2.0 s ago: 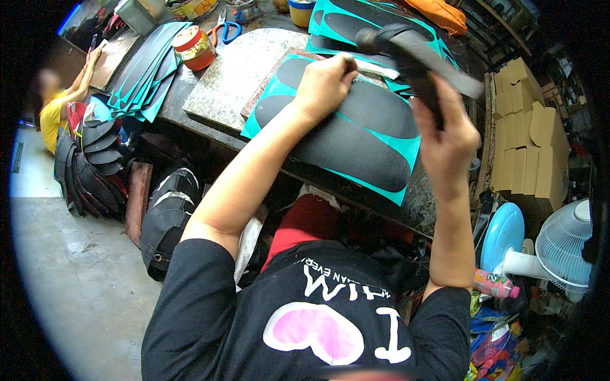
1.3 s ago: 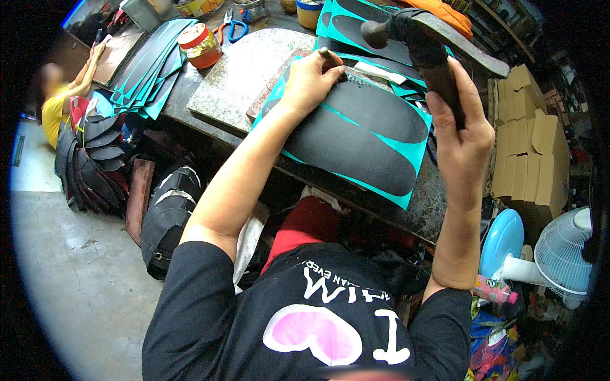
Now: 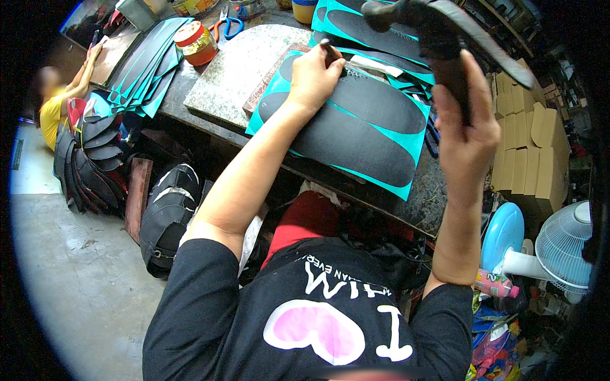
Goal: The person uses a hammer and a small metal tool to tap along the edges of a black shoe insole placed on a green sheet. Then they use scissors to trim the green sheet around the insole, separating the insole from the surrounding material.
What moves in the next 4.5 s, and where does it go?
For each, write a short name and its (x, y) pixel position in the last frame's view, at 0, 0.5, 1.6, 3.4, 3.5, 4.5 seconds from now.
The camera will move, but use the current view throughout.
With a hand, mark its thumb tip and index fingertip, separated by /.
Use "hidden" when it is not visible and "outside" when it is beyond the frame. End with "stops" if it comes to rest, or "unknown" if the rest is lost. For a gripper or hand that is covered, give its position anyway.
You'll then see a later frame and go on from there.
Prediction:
claw hammer: (445, 55) (434, 137) (402, 104) (431, 90) (436, 88) (451, 95)
small metal hole punch: (331, 52) (275, 49) (297, 73) (323, 76) (325, 77) (343, 83)
green sheet with black insole: (341, 124) (335, 121) (318, 92) stops
left hand: (344, 62)/(339, 57) (286, 49)/(284, 49) (309, 75)/(307, 72) (334, 77)/(331, 75) (336, 79)/(333, 76) (352, 87)/(349, 81)
right hand: (428, 88)/(447, 54) (436, 152)/(437, 146) (406, 125)/(411, 112) (425, 125)/(439, 95) (437, 127)/(452, 97) (447, 132)/(463, 105)

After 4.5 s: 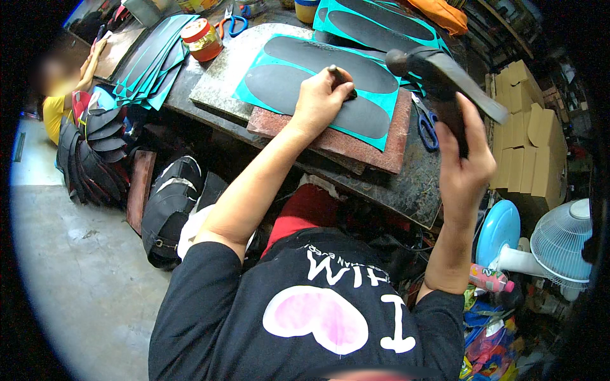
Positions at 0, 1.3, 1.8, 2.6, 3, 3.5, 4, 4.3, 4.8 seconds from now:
claw hammer: (440, 90) (416, 71) (421, 76) (400, 94) (416, 95) (403, 93) (392, 79) (415, 77) (431, 80)
small metal hole punch: (341, 80) (311, 70) (318, 71) (354, 80) (346, 77) (305, 71) (311, 68) (325, 71) (330, 73)
left hand: (350, 84)/(347, 78) (320, 70)/(316, 66) (328, 71)/(324, 69) (349, 85)/(345, 79) (353, 86)/(349, 79) (316, 72)/(314, 71) (326, 73)/(323, 68) (333, 78)/(330, 71) (339, 81)/(335, 75)
right hand: (437, 125)/(452, 100) (420, 104)/(433, 76) (422, 112)/(435, 86) (402, 119)/(412, 96) (419, 124)/(432, 97) (409, 117)/(418, 91) (397, 102)/(406, 75) (404, 107)/(420, 78) (419, 109)/(433, 85)

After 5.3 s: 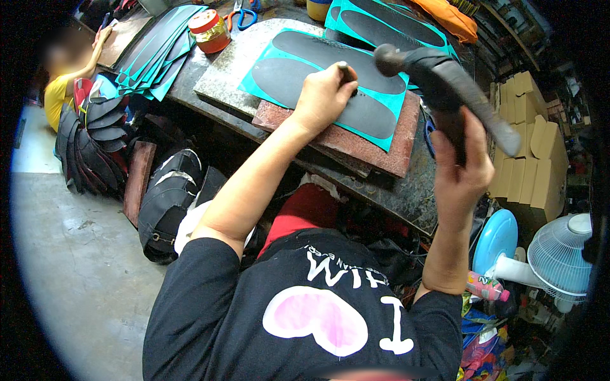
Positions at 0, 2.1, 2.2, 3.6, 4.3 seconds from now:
claw hammer: (443, 100) (413, 102) (411, 100) (430, 81) (406, 125)
small metal hole punch: (347, 76) (318, 68) (321, 72) (328, 72) (251, 59)
left hand: (355, 84)/(351, 78) (329, 70)/(326, 67) (329, 73)/(327, 70) (337, 78)/(333, 74) (263, 57)/(263, 56)
right hand: (429, 126)/(448, 101) (415, 123)/(425, 100) (415, 123)/(424, 99) (425, 116)/(440, 89) (406, 143)/(416, 122)

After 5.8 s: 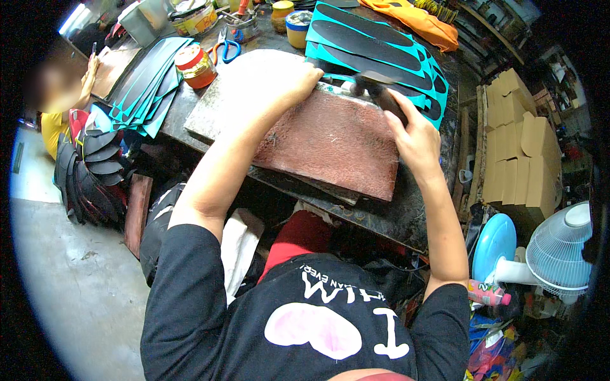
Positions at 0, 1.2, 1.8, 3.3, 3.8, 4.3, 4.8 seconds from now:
claw hammer: (383, 97) (319, 67) stops
green sheet with black insole: (364, 42) (364, 42) (364, 42) (368, 44) (370, 50) (377, 64) (324, 99)
reddish-brown cutting board: (326, 141) (328, 139) (277, 130) stops
navy-handled scissors: (425, 144) (425, 144) (425, 144) (453, 189) (458, 166) (459, 164) (415, 121)
left hand: (314, 71)/(304, 68) (312, 146)/(313, 115) (183, 128)/(167, 127) (383, 64)/(386, 62) (374, 72)/(378, 70) (350, 56)/(363, 53) (252, 61)/(258, 48)
right hand: (389, 115)/(394, 94) (387, 127)/(387, 110) (411, 155)/(415, 131) (446, 206)/(441, 203) (458, 177)/(470, 176) (462, 174)/(474, 173) (423, 135)/(420, 131)

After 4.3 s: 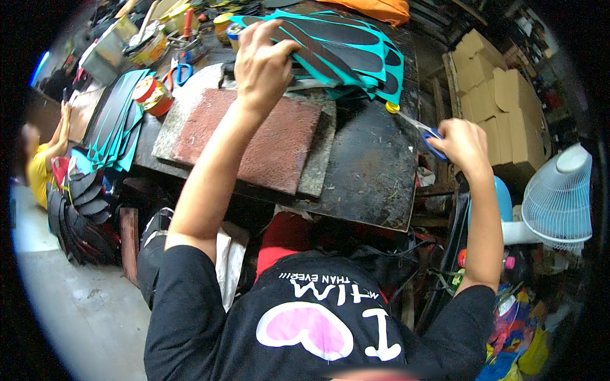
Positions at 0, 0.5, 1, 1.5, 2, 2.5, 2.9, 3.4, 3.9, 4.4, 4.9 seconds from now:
green sheet with black insole: (310, 52) (267, 100) (267, 100) (267, 100) (267, 100) (283, 101) (276, 104) (276, 104) (287, 109) (268, 123) (260, 137)
navy-handled scissors: (425, 132) (367, 99) (252, 63) (223, 67) (223, 67) (223, 67) (232, 62) (176, 120) (171, 126) stops
red-and-blue-handled scissors: (177, 70) (177, 70) (173, 65) (170, 58) (266, 77) (380, 132) (367, 136) (370, 133) (371, 179) (369, 224) (368, 224)
left hand: (285, 52)/(296, 45) (201, 79)/(204, 66) (189, 67)/(182, 69) (168, 43)/(169, 49) (301, 132)/(289, 123) (264, 137)/(236, 114) (232, 74)/(227, 58) (164, 142)/(176, 130) (267, 132)/(237, 122) (274, 142)/(256, 116) (273, 151)/(249, 122)
right hand: (432, 143)/(445, 139) (377, 111)/(374, 108) (255, 68)/(270, 63) (206, 49)/(217, 46) (275, 97)/(261, 104) (368, 150)/(367, 136) (361, 149)/(356, 140) (363, 152)/(357, 140) (373, 187)/(361, 184) (397, 236)/(359, 236) (399, 231)/(357, 239)

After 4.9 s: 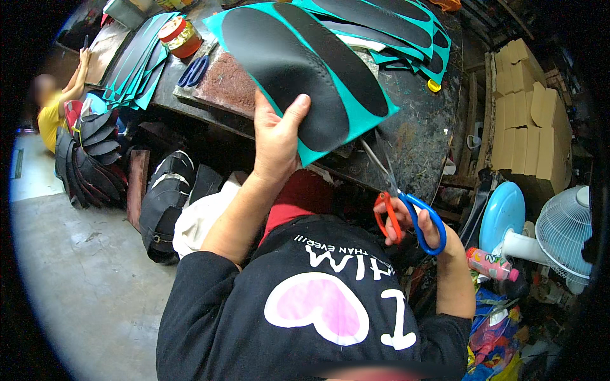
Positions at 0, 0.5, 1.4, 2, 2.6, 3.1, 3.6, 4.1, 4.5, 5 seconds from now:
green sheet with black insole: (303, 78) (333, 96) (341, 107) (353, 117) (350, 107) (350, 112) (328, 100) (284, 76) (286, 79) (310, 88)
red-and-blue-handled scissors: (396, 195) (389, 174) (392, 182) (402, 147) (396, 105) (392, 66) (410, 133) (385, 181) stops
left hand: (310, 100)/(288, 67) (334, 127)/(317, 91) (332, 117)/(323, 91) (357, 140)/(361, 125) (357, 129)/(363, 120) (356, 121)/(362, 113) (354, 143)/(356, 112) (333, 119)/(335, 112) (335, 124)/(337, 108) (349, 145)/(350, 117)
right hand: (428, 210)/(378, 210) (424, 186)/(368, 196) (413, 190)/(370, 195) (429, 142)/(381, 148) (413, 106)/(376, 132) (402, 64)/(365, 84) (378, 162)/(388, 139) (408, 211)/(368, 192) (418, 208)/(371, 206) (421, 202)/(370, 201)

